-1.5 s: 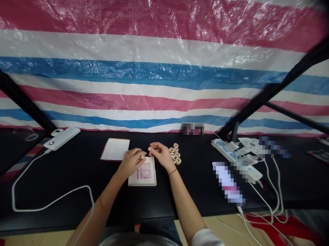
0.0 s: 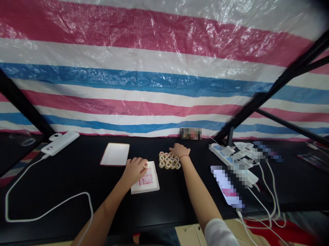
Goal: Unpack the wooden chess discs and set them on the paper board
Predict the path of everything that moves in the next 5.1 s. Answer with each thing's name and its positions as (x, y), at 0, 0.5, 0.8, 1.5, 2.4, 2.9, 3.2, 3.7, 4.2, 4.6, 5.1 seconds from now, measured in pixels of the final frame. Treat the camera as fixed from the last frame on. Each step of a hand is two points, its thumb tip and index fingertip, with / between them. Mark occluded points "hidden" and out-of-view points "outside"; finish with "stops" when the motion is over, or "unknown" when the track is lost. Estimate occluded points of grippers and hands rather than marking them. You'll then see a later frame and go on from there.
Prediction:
round wooden chess disc: hidden hidden hidden (155, 158) (151, 164) stops
pair of round wooden chess discs: hidden hidden hidden hidden hidden (167, 154) (163, 150) (150, 152) (144, 159) (143, 165) (135, 174)
left hand: (145, 167)/(147, 164) (147, 165)/(149, 157) (146, 164)/(148, 159) (148, 168)/(149, 168) (146, 167)/(147, 159) (148, 166)/(149, 161) (146, 163)/(146, 154) (131, 162)/(133, 155) (133, 173)/(134, 172) (133, 175)/(135, 174) (128, 169)/(132, 165)
right hand: (171, 149)/(173, 149) (149, 159)/(150, 158) (148, 160)/(149, 159) (153, 158)/(153, 155) (151, 165)/(149, 164) (165, 155)/(163, 153) (159, 153)/(160, 148) (148, 152)/(148, 148) (141, 161)/(141, 158) (141, 169)/(140, 166) (139, 176)/(134, 175)

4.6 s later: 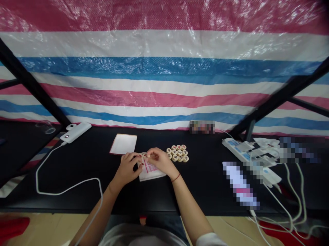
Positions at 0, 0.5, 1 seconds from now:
pair of round wooden chess discs: (150, 156) (142, 164) (142, 160)
left hand: (140, 164)/(142, 163) (135, 159)/(139, 155) (134, 154)/(138, 150)
right hand: (147, 159)/(147, 156) (145, 166)/(141, 165) (162, 151)/(159, 148)

